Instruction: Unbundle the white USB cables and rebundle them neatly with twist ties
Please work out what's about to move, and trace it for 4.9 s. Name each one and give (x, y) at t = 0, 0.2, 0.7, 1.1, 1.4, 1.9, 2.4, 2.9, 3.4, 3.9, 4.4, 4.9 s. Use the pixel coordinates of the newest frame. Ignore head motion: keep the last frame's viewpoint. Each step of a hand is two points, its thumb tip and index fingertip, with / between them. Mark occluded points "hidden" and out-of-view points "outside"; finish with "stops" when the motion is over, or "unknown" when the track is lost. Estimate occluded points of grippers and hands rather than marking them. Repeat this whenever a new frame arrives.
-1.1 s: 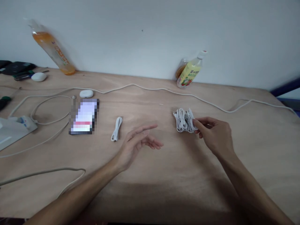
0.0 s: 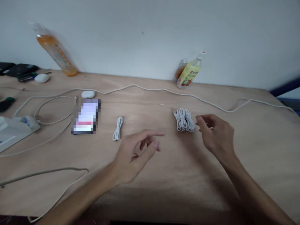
bundled white USB cable: (118, 128) (118, 128) (125, 126) (156, 136) (155, 133) (157, 134) (152, 134) (154, 133) (154, 133) (153, 139) (151, 142) (151, 141)
left hand: (156, 140)/(162, 135) (126, 121)/(126, 123) (126, 129)/(124, 132) (159, 139)/(157, 134) (152, 129)/(149, 121) (158, 133)/(159, 132) (156, 132)/(154, 132) (156, 133)/(158, 130) (158, 135)/(154, 131) (157, 133)/(155, 132) stops
right hand: (197, 116)/(195, 120) (208, 113)/(202, 118) (171, 132)/(168, 138) (158, 125)/(155, 136) (156, 131)/(155, 133) (151, 138)/(157, 136) (152, 138)/(155, 137) (155, 137)/(158, 141) (157, 137)/(161, 142) (156, 142)/(156, 139) (153, 144)/(153, 143) (156, 142)/(156, 144)

